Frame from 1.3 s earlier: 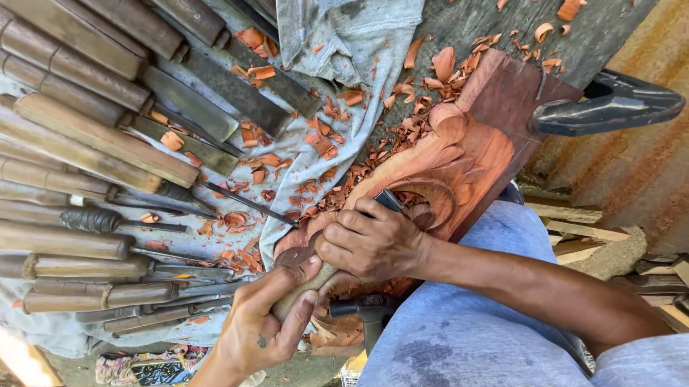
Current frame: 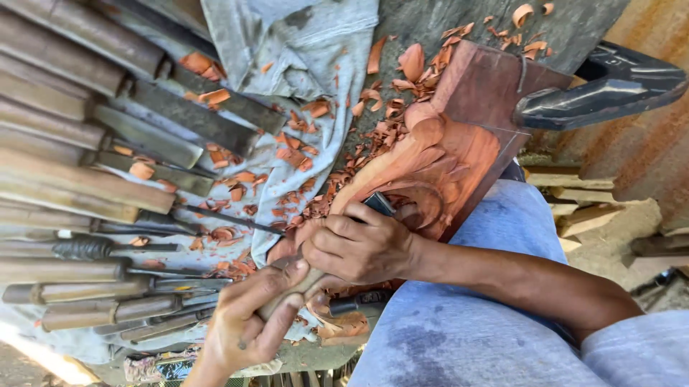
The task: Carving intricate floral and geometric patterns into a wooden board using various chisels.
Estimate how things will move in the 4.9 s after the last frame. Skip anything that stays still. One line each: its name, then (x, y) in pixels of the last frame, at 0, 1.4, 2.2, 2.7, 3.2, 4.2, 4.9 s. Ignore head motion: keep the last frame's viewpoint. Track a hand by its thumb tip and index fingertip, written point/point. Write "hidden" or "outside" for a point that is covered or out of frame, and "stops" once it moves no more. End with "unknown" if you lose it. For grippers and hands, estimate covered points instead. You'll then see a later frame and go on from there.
wide flat chisel with wooden handle: (323, 258) (328, 248) (338, 234) (333, 239) (334, 236) (345, 254) (380, 339)
left hand: (297, 304)/(304, 272) (297, 285)/(306, 248) (302, 277)/(323, 248) (295, 280)/(311, 238) (297, 269)/(316, 231) (315, 287)/(341, 251) (374, 383)/(373, 350)
right hand: (310, 279)/(307, 244) (308, 281)/(318, 226) (312, 255)/(332, 214) (303, 273)/(311, 219) (303, 263)/(317, 211) (316, 256)/(345, 214) (373, 357)/(368, 323)

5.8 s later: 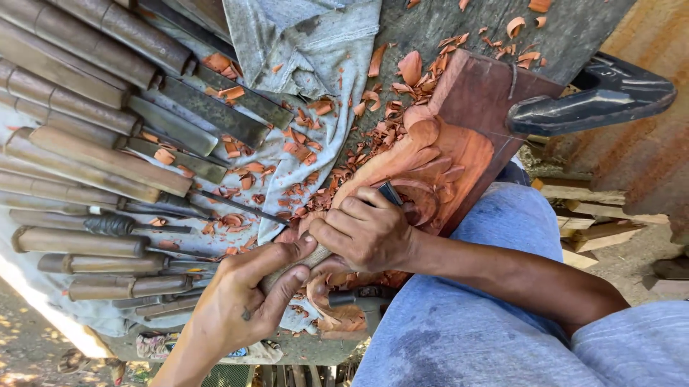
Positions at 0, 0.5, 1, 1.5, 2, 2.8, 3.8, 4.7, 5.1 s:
wide flat chisel with wooden handle: (326, 243) (329, 236) (328, 233) (329, 226) (336, 227) (370, 340) outside (442, 371) (441, 368)
left hand: (306, 272)/(308, 247) (306, 262)/(305, 242) (305, 259)/(311, 235) (305, 249)/(311, 226) (308, 253)/(300, 245) (348, 373)/(356, 335) outside/(418, 381) (440, 343)/(438, 320) (443, 344)/(439, 320)
right hand: (309, 271)/(314, 220) (309, 270)/(315, 218) (306, 261)/(317, 202) (304, 257)/(314, 205) (309, 253)/(323, 203) (376, 364)/(362, 316) outside/(439, 344) outside outside

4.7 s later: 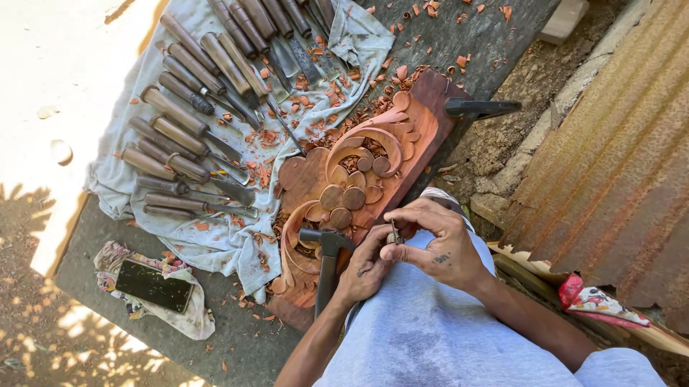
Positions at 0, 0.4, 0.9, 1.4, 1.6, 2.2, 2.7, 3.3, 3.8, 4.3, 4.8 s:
wide flat chisel with wooden handle: (393, 236) (393, 235) (388, 236) (388, 233) (388, 233) (391, 234) (389, 234) (390, 232) (388, 224) (386, 215) (380, 237)
left hand: (393, 254)/(397, 231) (395, 253)/(398, 230) (374, 257)/(405, 231) (375, 252)/(406, 232) (374, 252)/(405, 233) (376, 252)/(393, 228) (377, 248)/(394, 225) (378, 247)/(395, 224) (372, 237)/(382, 210) (366, 235)/(375, 205) (365, 261)/(363, 240)
right hand: (386, 255)/(387, 218) (384, 253)/(385, 217) (396, 196)/(394, 191) (395, 185)/(396, 177) (397, 182)/(397, 182) (412, 222)/(398, 222) (416, 229)/(401, 226) (434, 223)/(406, 225) (448, 205)/(417, 214) (479, 187)/(448, 176) (367, 232)/(388, 230)

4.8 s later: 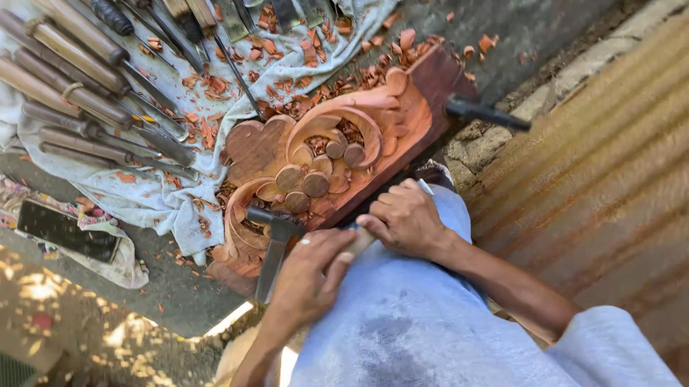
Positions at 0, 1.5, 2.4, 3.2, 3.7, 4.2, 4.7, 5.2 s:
wide flat chisel with wooden handle: (371, 232) (334, 241) (324, 196) (330, 193) (337, 191) (339, 176) (334, 185) (335, 184)
left hand: (349, 257)/(352, 233) (325, 280)/(324, 244) (313, 222)/(319, 212) (321, 218)/(322, 210) (327, 216)/(328, 204) (328, 208)/(326, 189) (322, 213)/(325, 205) (323, 212)/(323, 211)
right hand: (358, 222)/(381, 221) (315, 250)/(332, 227) (297, 213)/(321, 196) (304, 188)/(322, 193) (309, 183)/(326, 191) (317, 176)/(331, 181) (307, 182)/(329, 186) (309, 180)/(330, 186)

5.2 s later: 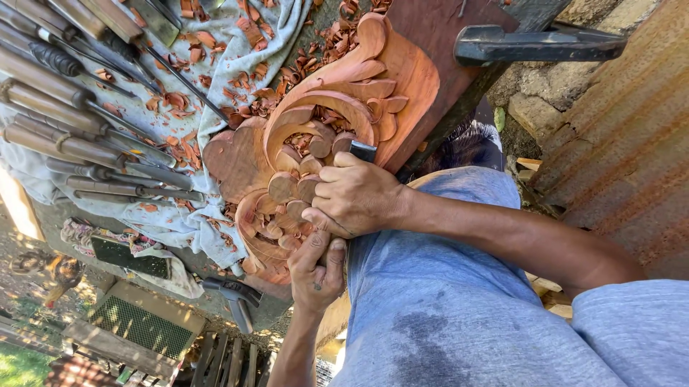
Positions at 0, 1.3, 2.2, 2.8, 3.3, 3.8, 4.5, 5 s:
wide flat chisel with wooden handle: (341, 204) (349, 187) (352, 199) (355, 191) (360, 190) (360, 188) (364, 188) (361, 181)
left hand: (338, 239)/(338, 237) (355, 219)/(352, 203) (362, 236)/(351, 212) (366, 227)/(365, 215) (378, 241)/(368, 218) (373, 223)/(369, 208) (380, 221)/(379, 208) (379, 222)/(369, 201)
right hand: (304, 218)/(333, 212) (317, 191)/(340, 192) (318, 207)/(344, 200) (317, 195)/(344, 193) (324, 198)/(348, 197) (323, 195)/(348, 194) (330, 192)/(356, 191) (331, 191)/(357, 189)

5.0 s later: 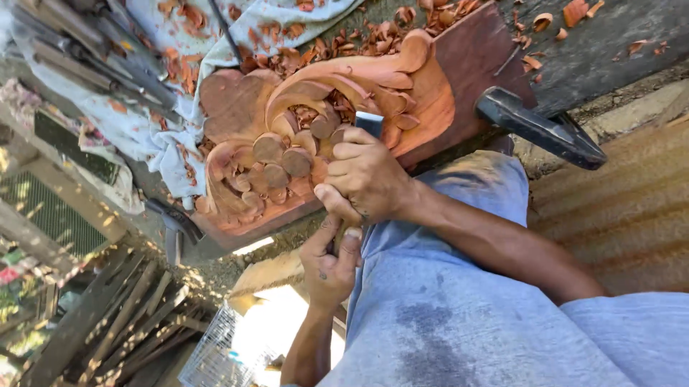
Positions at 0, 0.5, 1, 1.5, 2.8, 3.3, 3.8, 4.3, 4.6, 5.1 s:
wide flat chisel with wooden handle: (351, 188) (360, 188) (366, 186) (368, 186) (372, 180) (375, 178) (372, 176) (373, 178) (264, 214) (188, 233)
left hand: (354, 232)/(351, 206) (370, 224)/(364, 198) (370, 228)/(368, 205) (371, 226)/(374, 208) (382, 220)/(370, 194) (381, 219)/(377, 195) (377, 216)/(368, 187) (382, 222)/(369, 196) (280, 241)/(255, 222) (210, 259)/(185, 240)
right hand: (320, 192)/(346, 198) (333, 183)/(354, 191) (334, 183)/(358, 190) (341, 181)/(363, 187) (348, 177)/(364, 182) (345, 176)/(362, 182) (343, 170)/(365, 179) (349, 179)/(360, 184) (354, 294)/(342, 275) (379, 198)/(379, 163)

